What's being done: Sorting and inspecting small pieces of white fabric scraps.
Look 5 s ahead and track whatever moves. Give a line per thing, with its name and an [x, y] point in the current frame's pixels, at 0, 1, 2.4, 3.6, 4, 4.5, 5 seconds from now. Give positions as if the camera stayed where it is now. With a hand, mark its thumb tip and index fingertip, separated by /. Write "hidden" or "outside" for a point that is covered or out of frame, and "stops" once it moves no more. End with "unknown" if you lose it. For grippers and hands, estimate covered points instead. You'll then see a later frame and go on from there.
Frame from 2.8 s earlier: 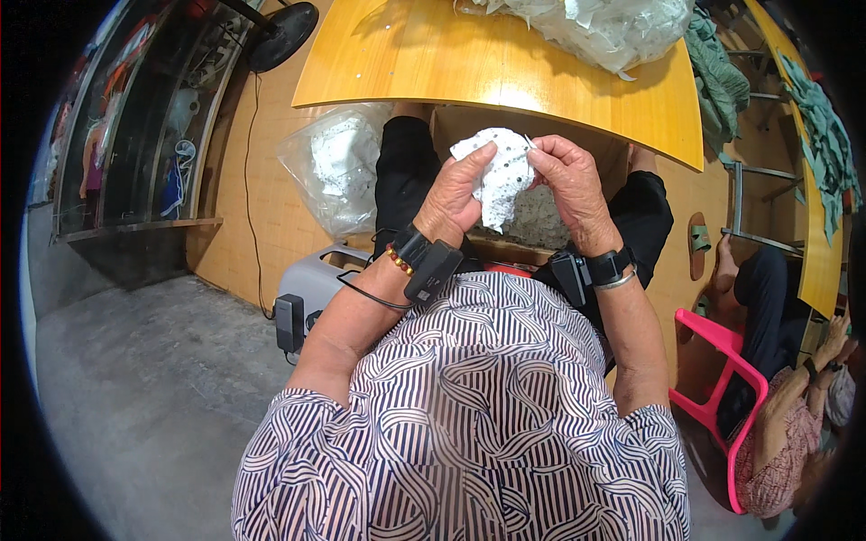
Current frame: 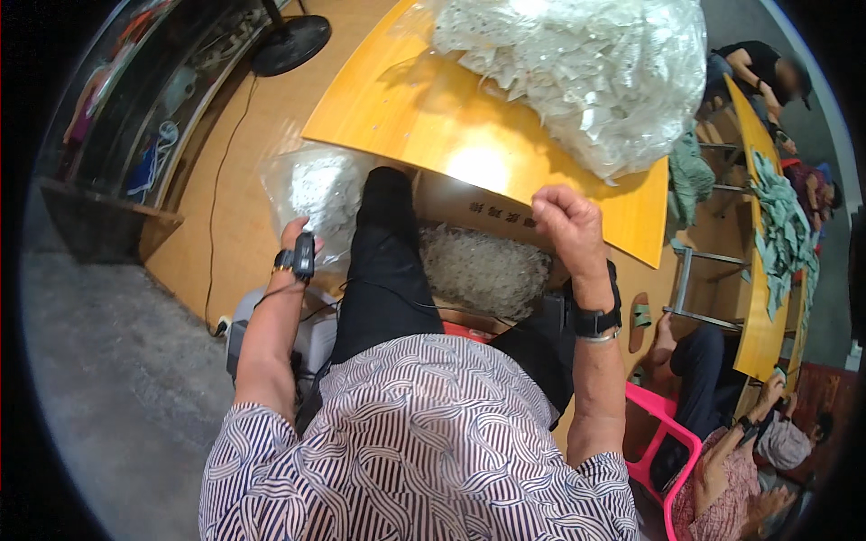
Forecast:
white fabric piece: hidden [531, 218] [487, 229] hidden hidden hidden hidden
white dotted fabric piece: hidden hidden hidden [582, 133] [527, 207] [512, 221] [496, 216]
left hand: [318, 206]/[319, 212] [523, 222]/[538, 218] [472, 209]/[481, 193] [408, 200]/[427, 192] [514, 213]/[531, 221] [506, 215]/[511, 207] [494, 216]/[500, 196]
right hand: [551, 211]/[549, 206] [517, 269]/[524, 264] [530, 246]/[528, 228] [581, 183]/[574, 180] [544, 253]/[540, 258] [547, 241]/[543, 227] [530, 254]/[540, 251]

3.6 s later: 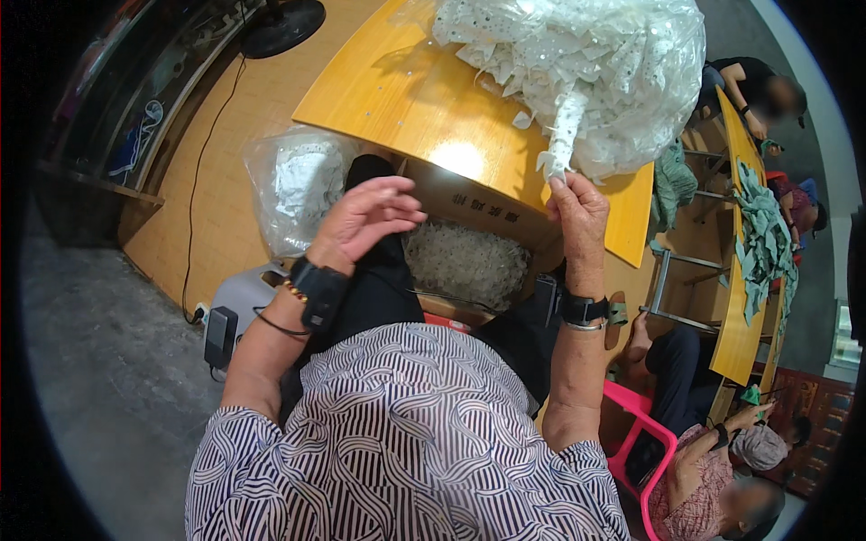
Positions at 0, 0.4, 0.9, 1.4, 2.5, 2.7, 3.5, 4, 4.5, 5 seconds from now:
white dotted fabric piece: [563, 133] [506, 202] [491, 216] [474, 211] [468, 172] [473, 198] [507, 202] [510, 208] [469, 207] [458, 230]
left hand: [389, 192]/[407, 185] [492, 208]/[509, 217] [484, 210]/[490, 202] [472, 210]/[479, 191] [468, 173]/[462, 162] [475, 200]/[472, 188] [497, 204]/[499, 180] [478, 198]/[485, 193] [421, 179]/[455, 177] [448, 224]/[458, 203]
right hand: [559, 181]/[553, 177] [521, 248]/[517, 253] [524, 236]/[520, 223] [506, 248]/[516, 246] [507, 255]/[505, 232] [513, 194]/[504, 188] [536, 198]/[532, 198] [539, 187]/[533, 181] [519, 204]/[513, 194] [496, 253]/[498, 226]

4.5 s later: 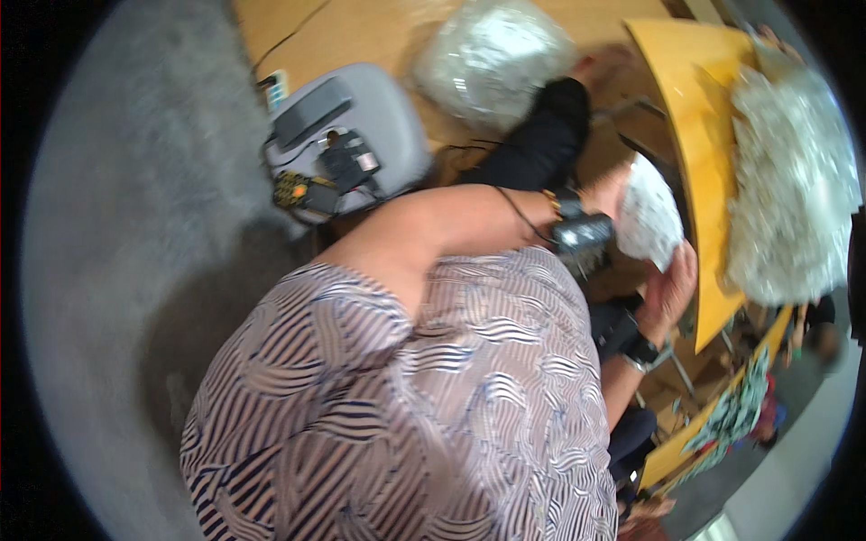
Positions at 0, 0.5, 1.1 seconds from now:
white dotted fabric piece: [648, 214] [634, 223] [618, 204]
left hand: [637, 161]/[660, 187] [636, 214]/[649, 206] [618, 196]/[633, 189]
right hand: [680, 248]/[678, 237] [643, 265]/[655, 247] [646, 252]/[652, 247]

